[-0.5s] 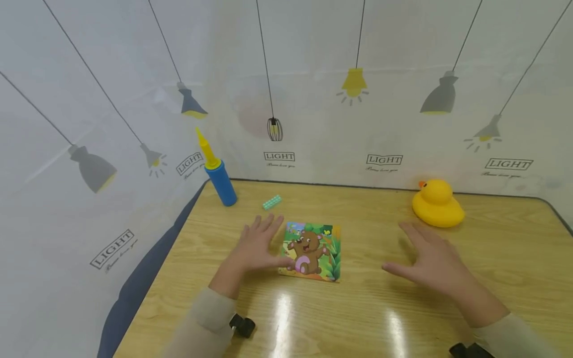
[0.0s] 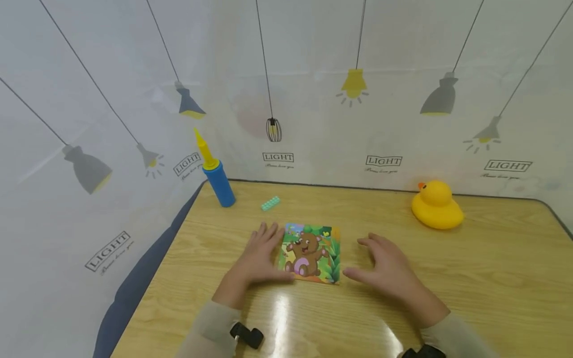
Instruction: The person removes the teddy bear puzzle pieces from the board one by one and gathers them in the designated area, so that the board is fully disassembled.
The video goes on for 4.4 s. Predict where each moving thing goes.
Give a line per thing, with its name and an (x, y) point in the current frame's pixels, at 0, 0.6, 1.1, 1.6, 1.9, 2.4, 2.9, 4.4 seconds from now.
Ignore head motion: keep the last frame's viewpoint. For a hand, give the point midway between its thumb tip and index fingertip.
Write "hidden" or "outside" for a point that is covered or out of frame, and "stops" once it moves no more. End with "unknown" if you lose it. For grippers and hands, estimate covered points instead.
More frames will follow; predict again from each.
right hand: (349, 250) (328, 243) (308, 238) (296, 235) stops

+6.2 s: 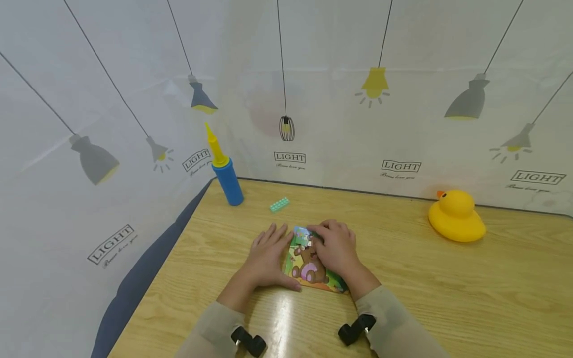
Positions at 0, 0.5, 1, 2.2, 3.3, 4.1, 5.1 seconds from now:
blue and green corner puzzle piece: (304, 237) (304, 236) (303, 237) (306, 231) (361, 236) (368, 238) (367, 235)
right hand: (310, 229) (310, 231) (306, 233) (310, 228) (362, 233) (370, 234) (369, 232)

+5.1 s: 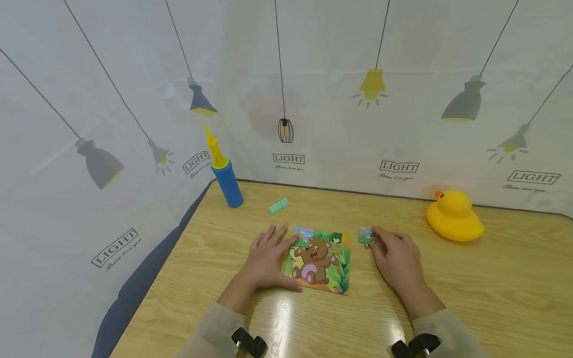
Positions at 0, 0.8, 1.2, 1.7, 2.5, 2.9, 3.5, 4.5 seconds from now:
right hand: (368, 232) (368, 232) (340, 235) (325, 239) (320, 243) (320, 243) (320, 242) (321, 238)

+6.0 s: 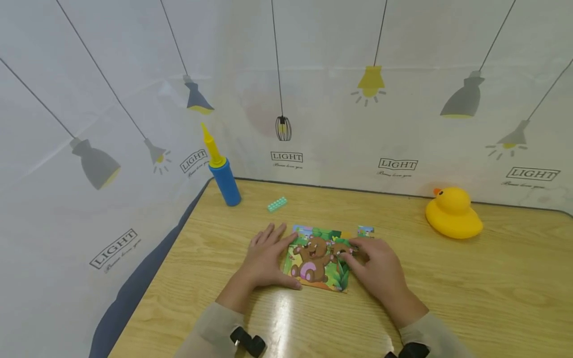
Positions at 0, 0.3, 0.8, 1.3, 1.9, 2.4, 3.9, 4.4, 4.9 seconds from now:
brown bear head puzzle piece: (341, 246) (369, 243) (389, 236) (397, 236) (404, 236) (410, 238) (404, 238) stops
right hand: (343, 245) (368, 241) (388, 235) (394, 236) (405, 237) (411, 239) (403, 239) (389, 241) (347, 247)

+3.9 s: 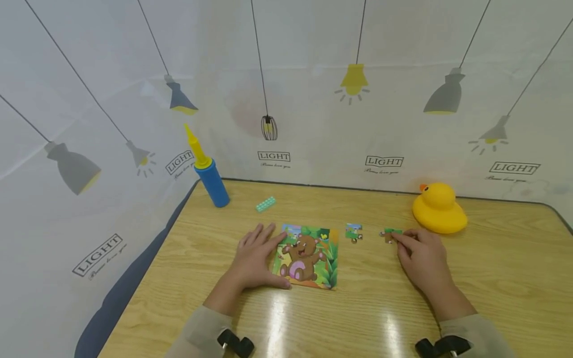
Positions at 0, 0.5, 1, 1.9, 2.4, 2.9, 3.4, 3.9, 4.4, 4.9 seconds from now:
right hand: (392, 236) (378, 238) (336, 245) (325, 240) (324, 240) (323, 240) (322, 240) (323, 239) (320, 238) (318, 240)

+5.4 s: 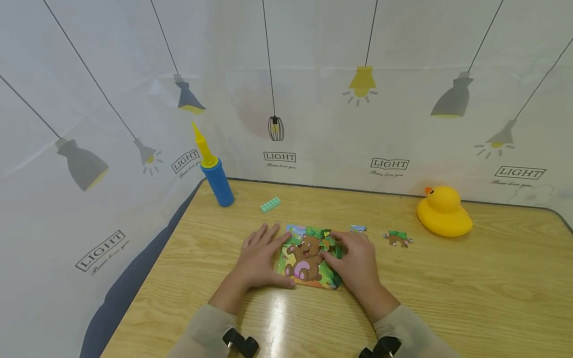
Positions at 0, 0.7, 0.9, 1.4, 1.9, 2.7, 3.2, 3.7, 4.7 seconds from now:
green and yellow corner puzzle piece: (331, 246) (360, 242) (378, 243) (420, 244) (442, 248) stops
right hand: (325, 241) (358, 243) (375, 243) (413, 244) (434, 246) (436, 249) (440, 247) (442, 246) (431, 245)

